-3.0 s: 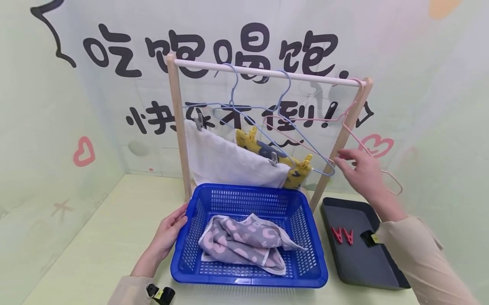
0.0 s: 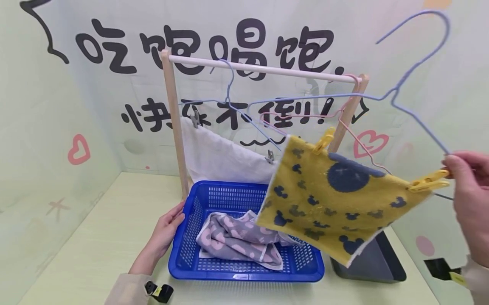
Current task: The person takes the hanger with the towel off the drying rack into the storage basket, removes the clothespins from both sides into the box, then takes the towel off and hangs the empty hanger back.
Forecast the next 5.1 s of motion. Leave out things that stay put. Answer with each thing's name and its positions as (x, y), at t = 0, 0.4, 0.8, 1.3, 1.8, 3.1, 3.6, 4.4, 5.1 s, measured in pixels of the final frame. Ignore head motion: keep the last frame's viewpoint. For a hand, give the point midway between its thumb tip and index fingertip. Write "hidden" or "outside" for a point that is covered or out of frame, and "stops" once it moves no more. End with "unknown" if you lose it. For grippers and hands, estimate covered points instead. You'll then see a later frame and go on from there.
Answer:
blue wire hanger: hidden (315, 135) (262, 152) (248, 184) (246, 199) (245, 202) stops
yellow patterned towel: hidden (289, 194) (264, 205) (255, 216) (253, 222) (254, 225) stops
yellow clothespin: hidden (362, 175) (318, 183) (301, 206) (297, 219) (295, 219) (294, 222) (333, 215) (343, 248)
yellow clothespin: hidden (275, 144) (241, 167) (228, 199) (227, 213) (225, 222) stops
left hand: (178, 208) (178, 208) (179, 208) (173, 204) (167, 204) (170, 213) stops

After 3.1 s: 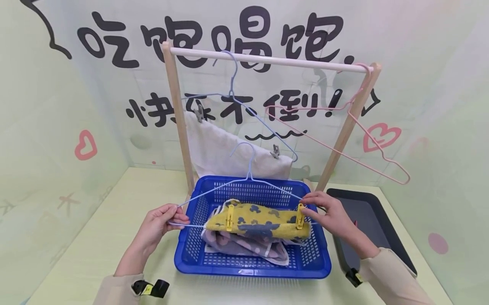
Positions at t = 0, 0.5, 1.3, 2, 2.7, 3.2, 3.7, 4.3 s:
yellow clothespin: (300, 217) (300, 220) (340, 213) (351, 246) (349, 253) stops
right hand: (294, 207) (293, 211) (335, 208) (341, 239) (339, 243) (342, 230) (304, 206) (233, 209)

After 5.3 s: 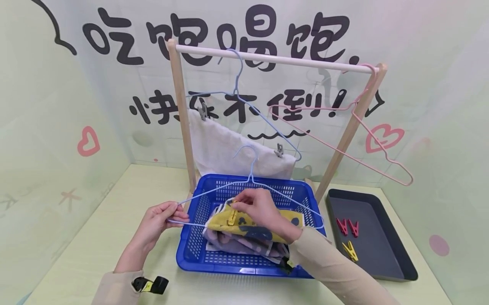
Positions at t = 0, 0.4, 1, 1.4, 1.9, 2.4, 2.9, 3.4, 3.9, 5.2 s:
blue wire hanger: (251, 188) (249, 197) (249, 197) (249, 197) (250, 197) (249, 196) (249, 195) (248, 194) (241, 189) (215, 176)
yellow patterned towel: (252, 226) (256, 222) (259, 221) (259, 221) (260, 221) (260, 221) (260, 221) (261, 220) (260, 218) (259, 212)
yellow clothespin: (233, 216) (259, 202) (318, 202) (358, 227) (367, 247) (366, 252) (366, 255) (365, 250) stops
right hand: (227, 205) (251, 199) (310, 196) (347, 220) (357, 239) (352, 242) (350, 244) (331, 220) (299, 216) (300, 239)

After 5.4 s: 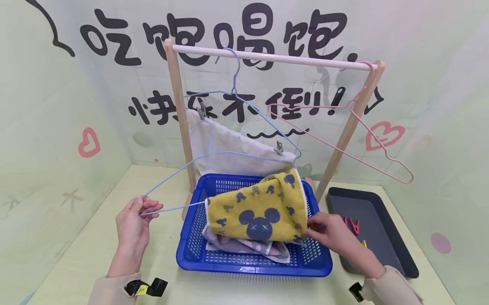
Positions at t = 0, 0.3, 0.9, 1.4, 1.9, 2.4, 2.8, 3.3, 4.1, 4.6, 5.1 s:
blue wire hanger: (214, 175) (220, 174) (210, 177) (213, 175) (213, 176) (213, 181) (217, 196) (228, 214) (267, 228) (305, 226) (356, 210)
yellow patterned towel: (259, 210) (260, 212) (255, 214) (255, 218) (256, 235) stops
left hand: (138, 195) (141, 193) (142, 197) (142, 197) (141, 198) (137, 204) (135, 217) (147, 222) (167, 214) (174, 198) (182, 201)
right hand: (296, 227) (293, 198) (282, 213) (288, 239) (287, 241) (291, 205) (290, 196) (282, 215) (322, 233) (365, 245) (427, 236)

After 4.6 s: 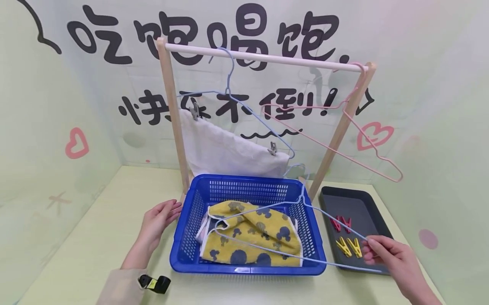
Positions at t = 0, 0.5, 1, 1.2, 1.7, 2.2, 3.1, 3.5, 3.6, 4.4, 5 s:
blue wire hanger: (300, 225) (349, 209) (377, 176) (372, 157) (334, 119) (328, 127) (321, 131) stops
left hand: (168, 200) (176, 202) (180, 204) (180, 204) (181, 205) stops
right hand: (358, 242) (416, 232) (452, 209) (440, 188) (386, 149) (370, 154) (356, 157) (347, 147) (334, 146) (263, 127) (249, 120)

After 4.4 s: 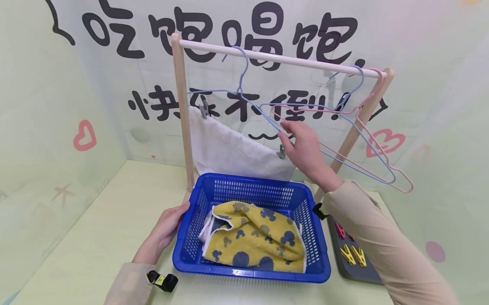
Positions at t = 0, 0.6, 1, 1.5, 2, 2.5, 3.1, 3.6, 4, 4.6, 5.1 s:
blue wire hanger: (239, 114) (238, 113) (243, 111) (258, 100) (279, 94) (301, 84) (318, 69) (271, 142) (259, 167) (254, 186) (252, 190)
white towel: (234, 151) (234, 151) (236, 151) (251, 145) (265, 143) (274, 142) (284, 142) (261, 193) (253, 211) (252, 216) (251, 217)
gray metal clothespin: (205, 109) (205, 109) (206, 108) (217, 98) (227, 94) (230, 85) (231, 73) (214, 146) (207, 175) (206, 193) (203, 201)
gray metal clothespin: (281, 152) (281, 152) (283, 154) (304, 146) (327, 138) (354, 134) (383, 136) (334, 181) (314, 200) (306, 215) (309, 217)
left hand: (187, 205) (187, 205) (187, 205) (187, 203) (187, 202) (187, 203) (187, 203) (186, 203) (184, 205) (172, 187) (173, 189)
right hand: (273, 129) (259, 121) (265, 116) (286, 105) (311, 97) (339, 88) (367, 81) (308, 143) (286, 169) (279, 185) (278, 188)

